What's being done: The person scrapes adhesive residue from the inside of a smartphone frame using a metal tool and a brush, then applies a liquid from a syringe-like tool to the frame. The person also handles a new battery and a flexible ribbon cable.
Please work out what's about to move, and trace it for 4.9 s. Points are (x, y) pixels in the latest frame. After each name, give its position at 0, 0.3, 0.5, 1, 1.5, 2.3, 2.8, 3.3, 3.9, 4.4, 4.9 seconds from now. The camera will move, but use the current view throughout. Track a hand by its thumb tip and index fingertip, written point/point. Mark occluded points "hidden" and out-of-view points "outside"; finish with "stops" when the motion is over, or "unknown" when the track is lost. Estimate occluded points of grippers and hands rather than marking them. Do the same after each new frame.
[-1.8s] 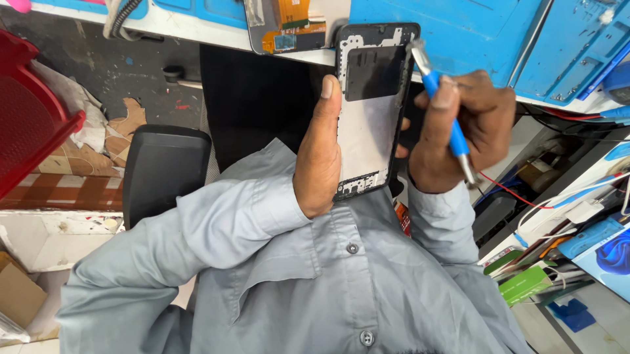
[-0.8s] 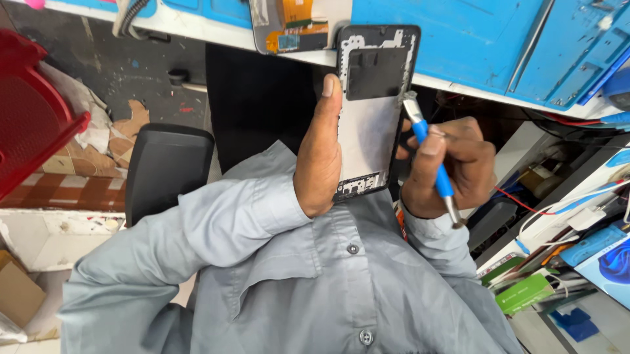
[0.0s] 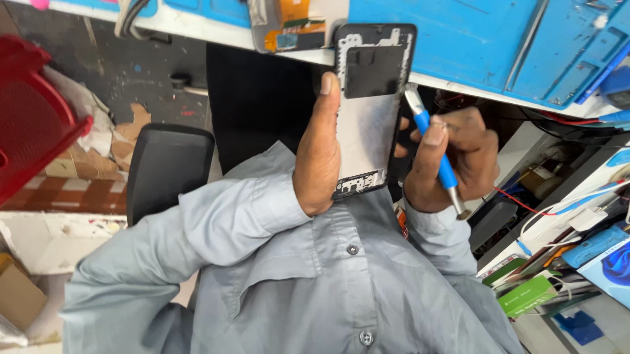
black and silver smartphone frame: (370, 112) (368, 111) (371, 110) (368, 107) (368, 104) (369, 105) (369, 104) (369, 103) (369, 101) (368, 99) (364, 97)
blue double-ended brush: (436, 150) (436, 128) (424, 157) (427, 126) (429, 115) (432, 106) (439, 112) (439, 132) (428, 122) (430, 105) (429, 85)
left hand: (322, 77)/(396, 93) (322, 75)/(397, 92) (327, 75)/(397, 88) (321, 78)/(379, 75) (317, 71)/(370, 61) (323, 71)/(393, 83) (322, 68)/(398, 83) (321, 68)/(392, 79) (321, 69)/(391, 77) (321, 64)/(387, 73) (318, 58)/(387, 66)
right hand: (444, 120)/(447, 131) (439, 104)/(440, 115) (429, 126)/(434, 136) (432, 96)/(435, 104) (433, 94)/(437, 104) (435, 87)/(435, 97) (442, 89)/(440, 100) (442, 94)/(442, 105) (435, 93)/(437, 100) (430, 73)/(432, 83) (431, 63)/(437, 74)

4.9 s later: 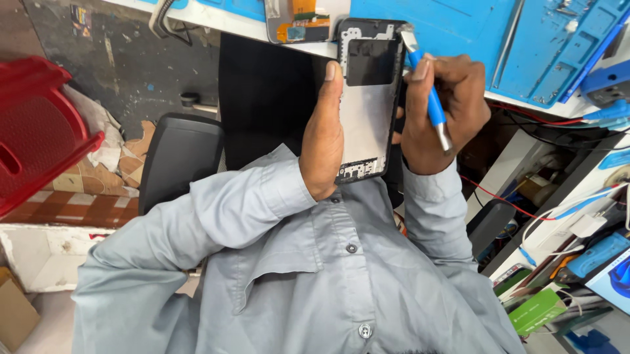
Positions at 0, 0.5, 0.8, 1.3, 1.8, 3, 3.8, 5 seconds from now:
black and silver smartphone frame: (369, 101) (379, 129) (370, 128) (364, 118) (363, 114) (380, 129) (370, 126) (383, 169)
blue double-ended brush: (427, 90) (475, 135) (453, 134) (457, 124) (442, 140) (508, 173) (380, 233) (411, 297)
left hand: (329, 67)/(389, 75) (338, 92)/(407, 116) (329, 101)/(397, 115) (329, 81)/(389, 98) (327, 84)/(393, 93) (344, 83)/(413, 115) (319, 86)/(395, 123) (319, 105)/(419, 161)
right hand: (428, 70)/(433, 81) (456, 125)/(466, 102) (418, 111)/(444, 104) (441, 83)/(440, 90) (429, 107)/(447, 112) (526, 180)/(530, 118) (355, 205)/(366, 212) (387, 264)/(394, 265)

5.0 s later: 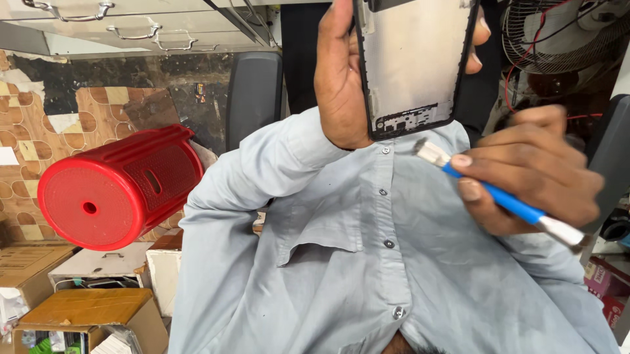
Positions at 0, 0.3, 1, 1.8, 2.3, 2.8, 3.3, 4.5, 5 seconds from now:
black and silver smartphone frame: (415, 44) (420, 51) (463, 81) (377, 28) outside (350, 47) (362, 59) (352, 26) (353, 43)
blue double-ended brush: (500, 195) (445, 192) (524, 212) (500, 196) outside (459, 39) (437, 6) outside outside
left hand: outside/(449, 17) outside/(455, 16) (400, 8)/(505, 40) outside (401, 44)/outside (397, 108)/(310, 22) (411, 113)/(320, 34) (409, 80)/outside (291, 21)/(385, 23)
right hand: (458, 165)/(464, 157) (403, 169)/(412, 160) (486, 181)/(500, 176) (469, 173)/(459, 167) outside (429, 38)/(438, 15) (412, 8)/outside outside outside/(570, 7)

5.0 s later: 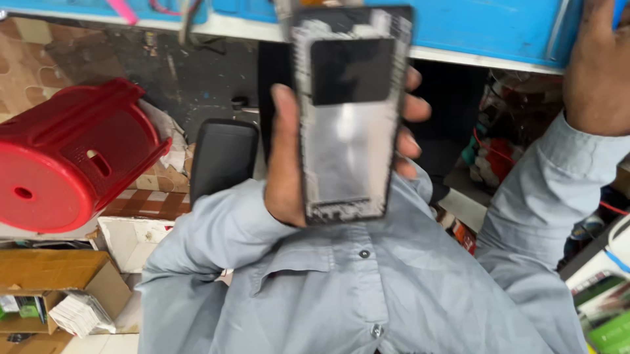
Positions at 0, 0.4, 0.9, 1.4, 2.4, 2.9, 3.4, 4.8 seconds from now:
black and silver smartphone frame: (349, 116) (371, 108) (382, 101) (392, 108) (394, 117) (389, 117) (390, 114) (376, 93)
metal tweezers: (559, 29) (572, 41) (593, 59) (524, 55) (500, 79) (478, 75) (462, 95) (450, 121)
left hand: (273, 90)/(392, 82) (318, 78)/(401, 85) (343, 61)/(419, 84) (352, 73)/(420, 93) (355, 84)/(419, 105) (358, 84)/(421, 104) (354, 82)/(411, 105) (352, 51)/(402, 81)
right hand: (598, 25)/(586, 45) (574, 34)/(595, 14) (592, 55)/(576, 55) (488, 39)/(509, 21) (445, 61)/(455, 45) (432, 53)/(434, 40) (420, 70)/(423, 57) (391, 110)/(396, 95)

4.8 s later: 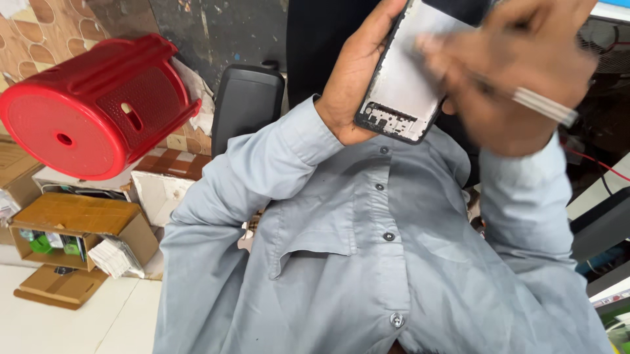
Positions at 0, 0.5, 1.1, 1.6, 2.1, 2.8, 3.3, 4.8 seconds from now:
black and silver smartphone frame: (418, 51) (428, 39) (419, 43) (420, 46) (426, 87) (420, 177) (382, 161) outside
metal tweezers: (502, 87) (468, 136) (508, 56) (455, 151) (445, 207) (416, 280) (448, 315) (548, 53)
left hand: outside/(451, 38) outside/(455, 21) outside/(468, 24) outside/(459, 17) (386, 17)/(482, 58) (346, 94)/(490, 157) (292, 107)/(433, 140) outside
right hand: (434, 70)/(443, 52) (408, 98)/(420, 83) (438, 55)/(450, 36) (400, 148)/(401, 128) (394, 189)/(396, 175) (381, 252)/(383, 251) (400, 274)/(403, 266) (519, 14)/outside

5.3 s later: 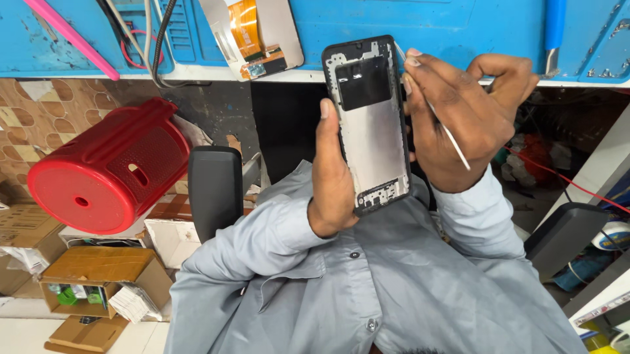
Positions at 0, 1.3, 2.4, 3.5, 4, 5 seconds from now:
black and silver smartphone frame: (368, 126) (355, 147) (323, 177) (244, 176) (239, 162) (193, 106)
metal tweezers: (431, 106) (430, 35) hidden (414, 36) stops
left hand: (321, 101)/(392, 101) (319, 115)/(385, 121) (273, 151)/(341, 149) (189, 164)/(259, 144) (184, 151)/(248, 127) (135, 110)/(202, 70)
right hand: (409, 75)/(411, 66) (425, 36)/(438, 24) (363, 12)/(378, 44) (486, 77)/(490, 54) (461, 70)/(467, 52) (347, 75)/(348, 30)

